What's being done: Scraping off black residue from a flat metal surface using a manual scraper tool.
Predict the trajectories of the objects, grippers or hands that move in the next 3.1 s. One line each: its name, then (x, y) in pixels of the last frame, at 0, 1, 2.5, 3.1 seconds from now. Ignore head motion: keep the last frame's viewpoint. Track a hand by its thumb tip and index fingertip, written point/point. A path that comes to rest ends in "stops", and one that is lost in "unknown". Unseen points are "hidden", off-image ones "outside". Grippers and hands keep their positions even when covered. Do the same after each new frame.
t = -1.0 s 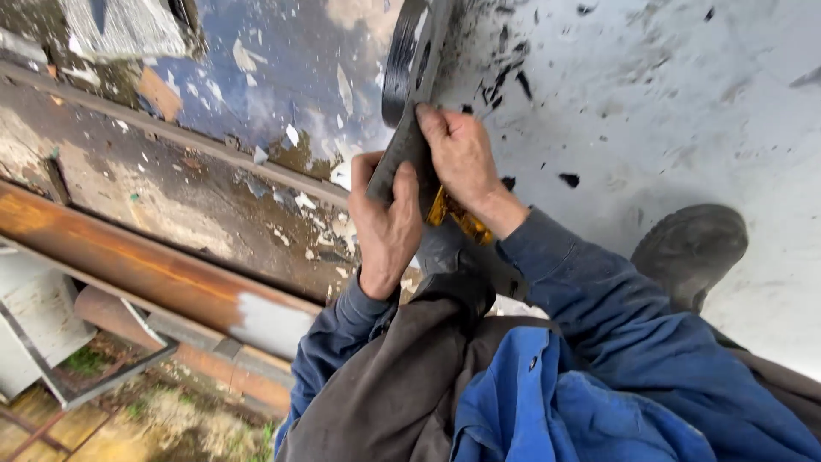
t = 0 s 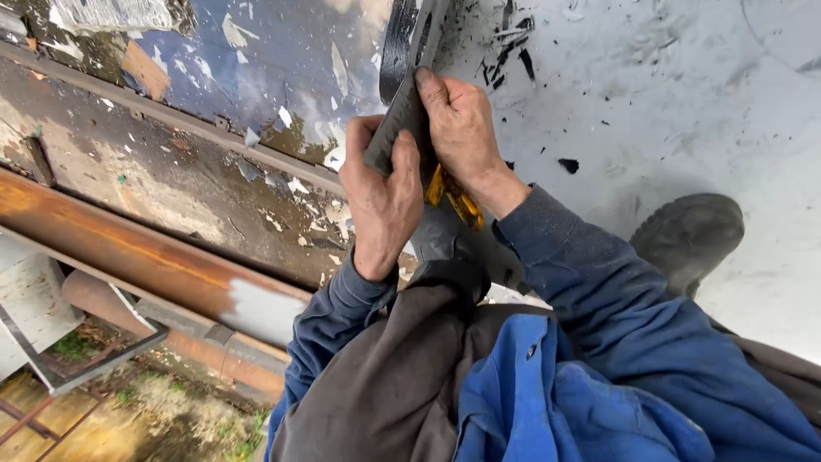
dark rubber gasket strip with holes: (408, 103) (418, 132) (412, 122) (424, 86)
yellow-handled scraper knife: (454, 194) (467, 218) (464, 214) (475, 174)
left hand: (405, 132)/(394, 128) (417, 170)/(403, 159) (409, 153)/(395, 147) (425, 113)/(409, 108)
right hand: (423, 75)/(423, 105) (424, 104)/(424, 137) (422, 99)/(414, 123) (446, 54)/(426, 88)

